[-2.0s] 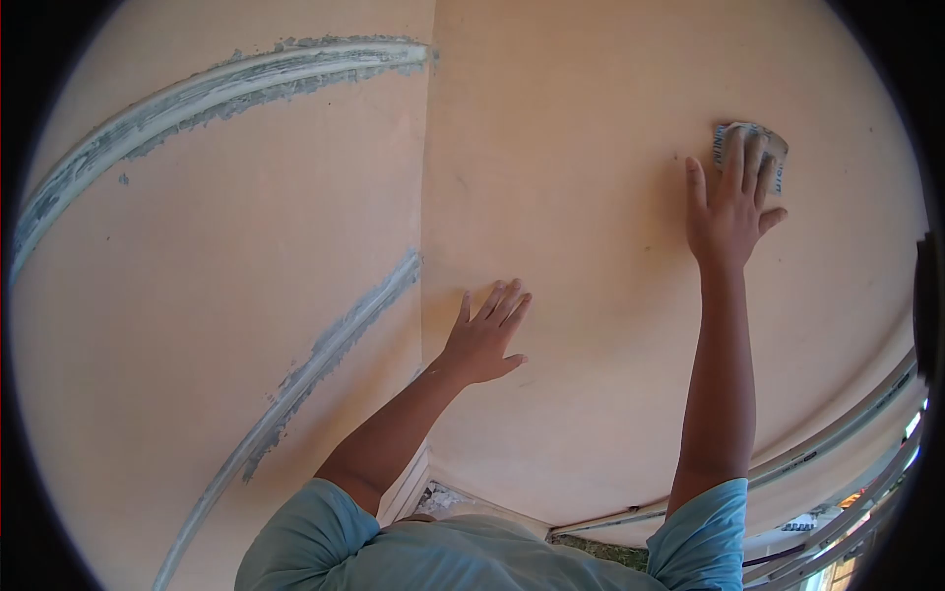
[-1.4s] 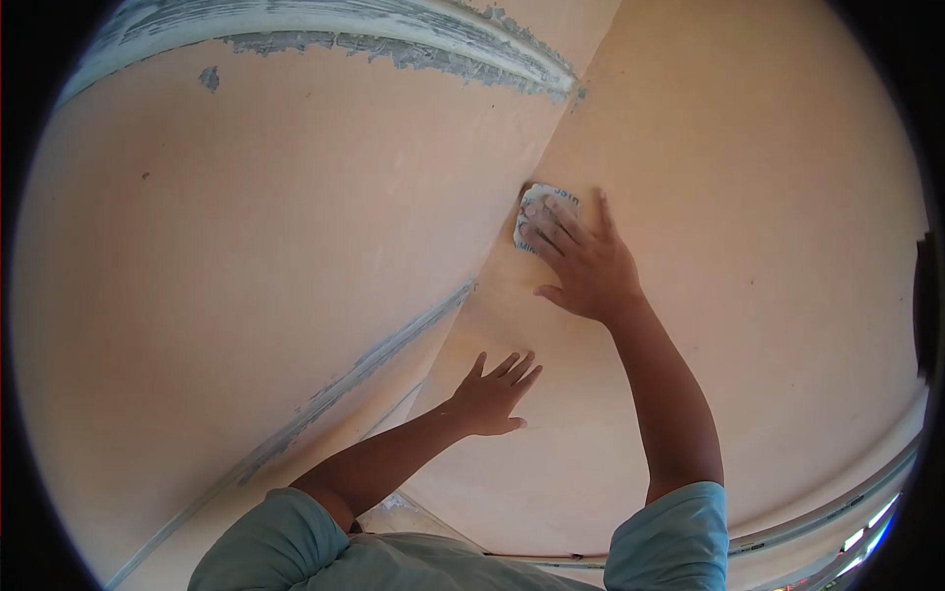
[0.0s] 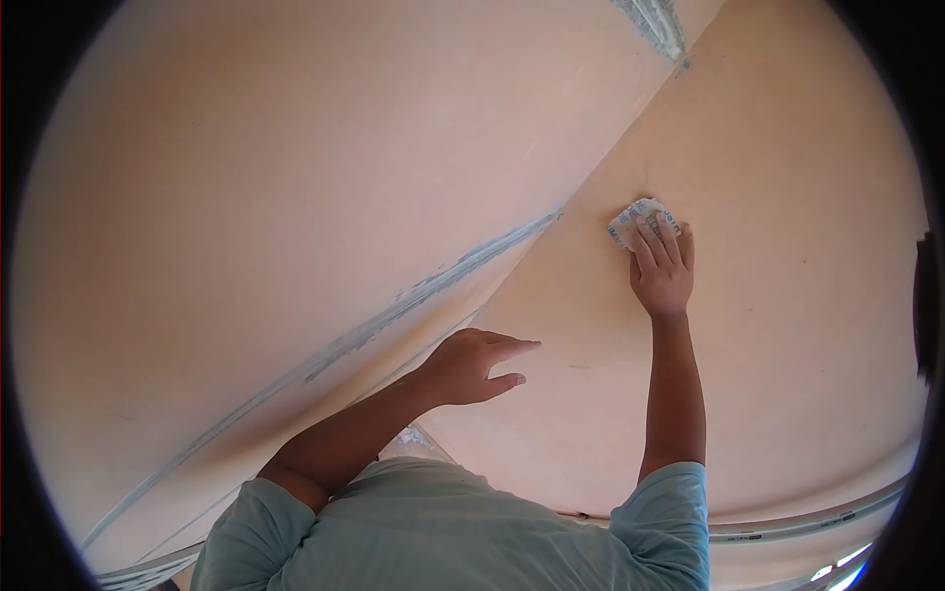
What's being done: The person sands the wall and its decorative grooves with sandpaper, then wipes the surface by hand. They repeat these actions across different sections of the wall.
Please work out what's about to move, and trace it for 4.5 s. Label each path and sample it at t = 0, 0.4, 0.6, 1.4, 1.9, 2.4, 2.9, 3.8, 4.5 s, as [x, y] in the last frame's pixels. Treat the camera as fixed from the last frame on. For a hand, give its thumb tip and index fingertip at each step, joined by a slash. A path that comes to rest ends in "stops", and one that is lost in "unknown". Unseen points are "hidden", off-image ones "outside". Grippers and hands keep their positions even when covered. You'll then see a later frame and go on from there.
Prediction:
piece of sandpaper: [642, 226] [578, 327] [535, 367] [669, 164] [632, 98] [612, 143] [591, 166] [69, 343] hidden
left hand: [520, 381]/[537, 343] [543, 337]/[537, 300] [541, 363]/[537, 347] [649, 178]/[663, 181] [607, 141]/[610, 128] [599, 160]/[600, 145] [585, 186]/[580, 168] [153, 303]/[119, 249] outside
right hand: [638, 243]/[631, 228] [599, 320]/[588, 311] [568, 370]/[576, 354] [674, 376]/[701, 369] [672, 378]/[695, 369] [671, 378]/[695, 370] [673, 378]/[695, 370] [676, 378]/[703, 374] [682, 380]/[708, 375]

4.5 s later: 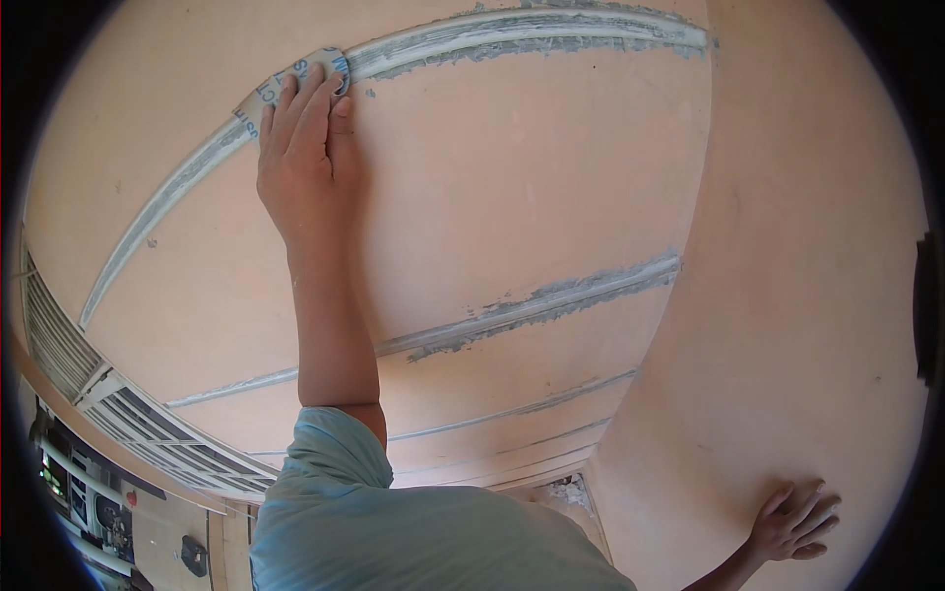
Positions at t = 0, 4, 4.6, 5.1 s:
piece of sandpaper: [292, 89] [125, 241] [217, 197] [374, 387]
left hand: [348, 93]/[346, 67] [136, 249]/[139, 238] [233, 208]/[234, 206] [373, 402]/[372, 397]
right hand: [793, 486]/[826, 485] [793, 440]/[828, 446] [820, 440]/[843, 440] [812, 448]/[829, 463]

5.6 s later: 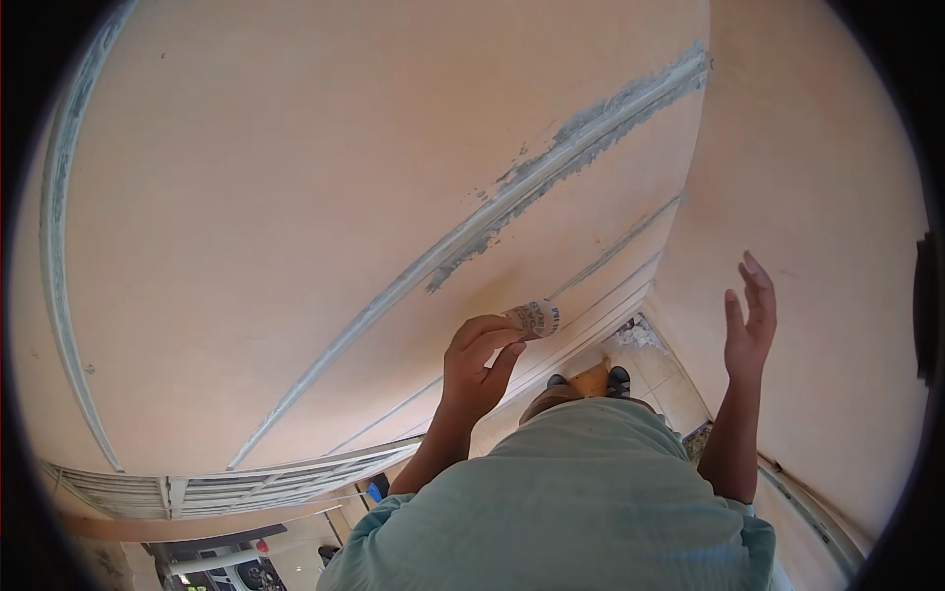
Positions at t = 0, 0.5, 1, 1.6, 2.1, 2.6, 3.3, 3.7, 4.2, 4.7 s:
piece of sandpaper: [530, 321] [556, 320] [658, 294] [670, 211] [679, 203] [668, 210] [656, 218] [652, 221] [671, 206] [668, 208]
left hand: [518, 341]/[515, 333] [520, 353]/[522, 339] [426, 364]/[424, 350] [427, 363]/[423, 339] unknown
right hand: [724, 294]/[744, 261] [581, 345]/[583, 331] [657, 288]/[658, 287] [663, 212]/[661, 206] [664, 198]/[689, 199] [635, 212]/[676, 208] [634, 217]/[668, 209] [627, 221]/[666, 213] [643, 201]/[677, 198] [644, 206]/[682, 201]

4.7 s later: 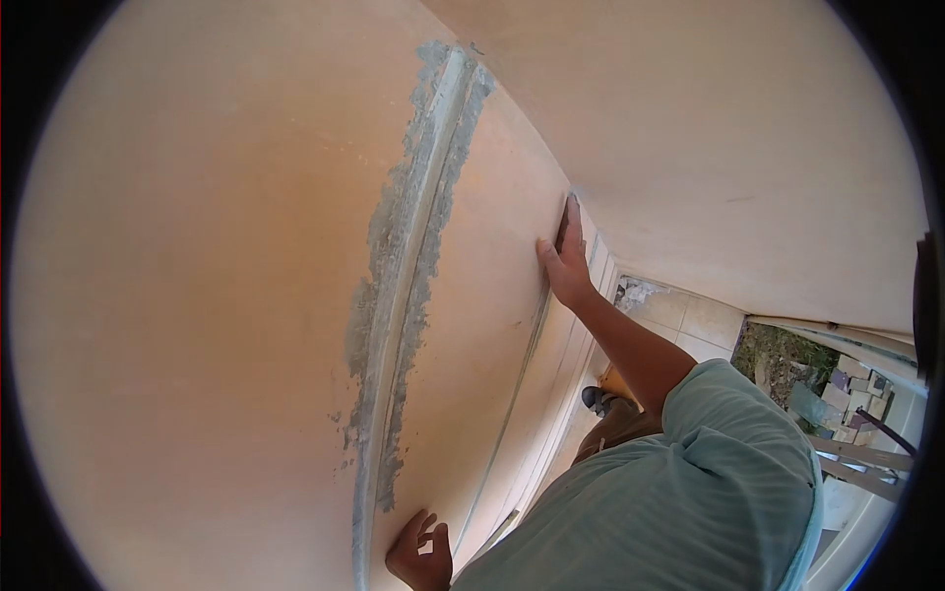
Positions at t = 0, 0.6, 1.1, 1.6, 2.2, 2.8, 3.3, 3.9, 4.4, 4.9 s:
piece of sandpaper: [565, 220] [551, 300] [423, 214] [383, 270] [431, 109] [424, 145] [465, 153] hidden hidden hidden
left hand: [437, 526]/[421, 513] [443, 526]/[420, 516] [460, 539]/[426, 523] [465, 550]/[435, 535] [460, 550]/[432, 535] [457, 549]/[426, 542] [456, 561]/[429, 549] [451, 573]/[436, 549] [460, 585]/[439, 564] [465, 562]/[445, 540]
right hand: [539, 239]/[575, 198] [532, 335]/[566, 271] [359, 341]/[429, 169] [325, 312]/[405, 163] [350, 157]/[458, 56] [377, 211]/[444, 82] [481, 191]/[456, 89] unknown

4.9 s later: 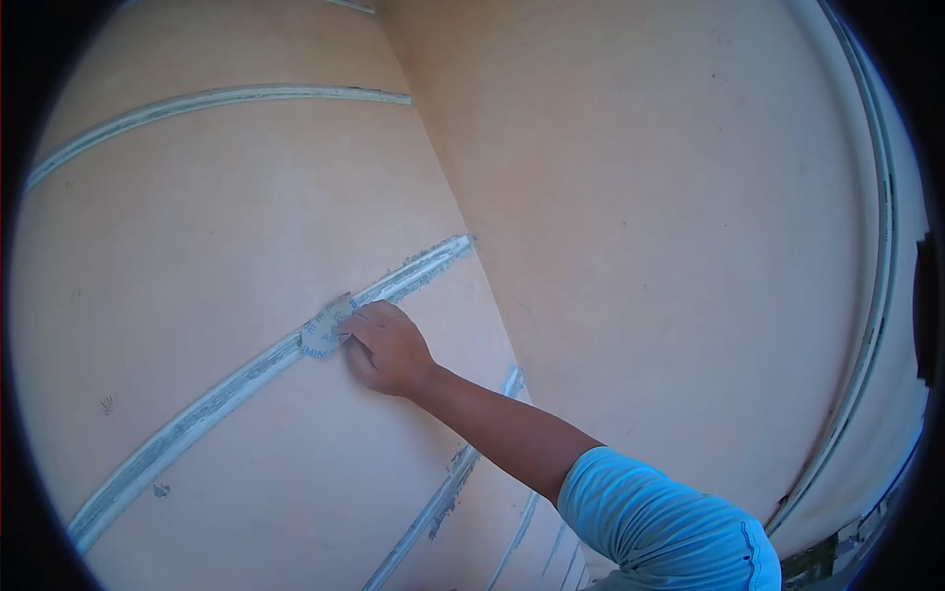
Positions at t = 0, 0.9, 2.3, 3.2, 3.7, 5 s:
left hand: outside/[450, 590] outside [91, 295]/[66, 245] [96, 162]/[88, 142] [92, 166]/[84, 141] [86, 172]/[78, 170]
right hand: [354, 339]/[346, 330] [353, 341]/[347, 332] [82, 142]/[72, 140] [129, 154]/[155, 113] [207, 124]/[234, 95] [191, 121]/[221, 101]

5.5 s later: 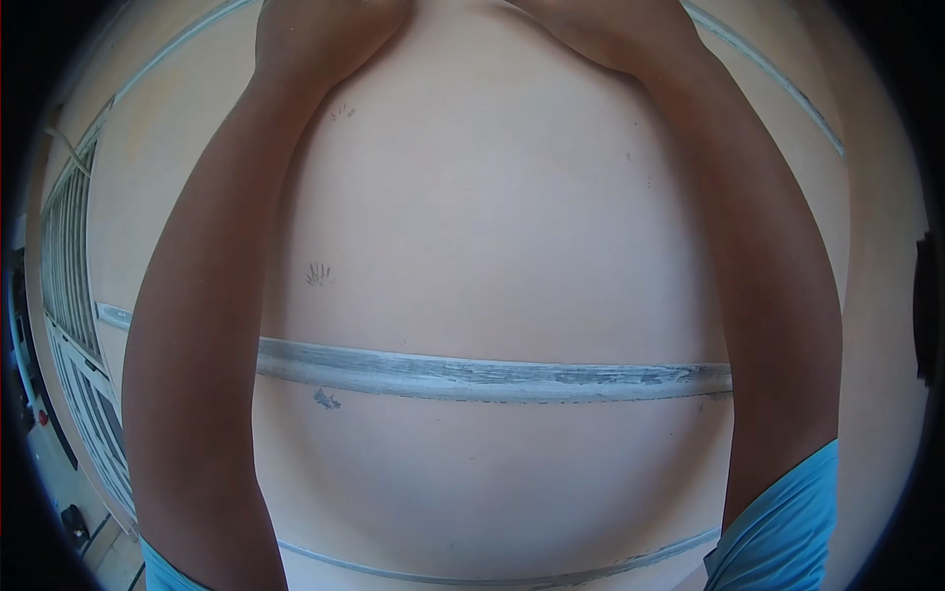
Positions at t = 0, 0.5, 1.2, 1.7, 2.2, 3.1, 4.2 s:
left hand: outside outside outside outside outside [371, 6]/outside [344, 3]/outside
right hand: outside [686, 12]/[701, 26] [786, 107]/[785, 100] [747, 76]/[746, 84] outside outside [779, 86]/[776, 86]

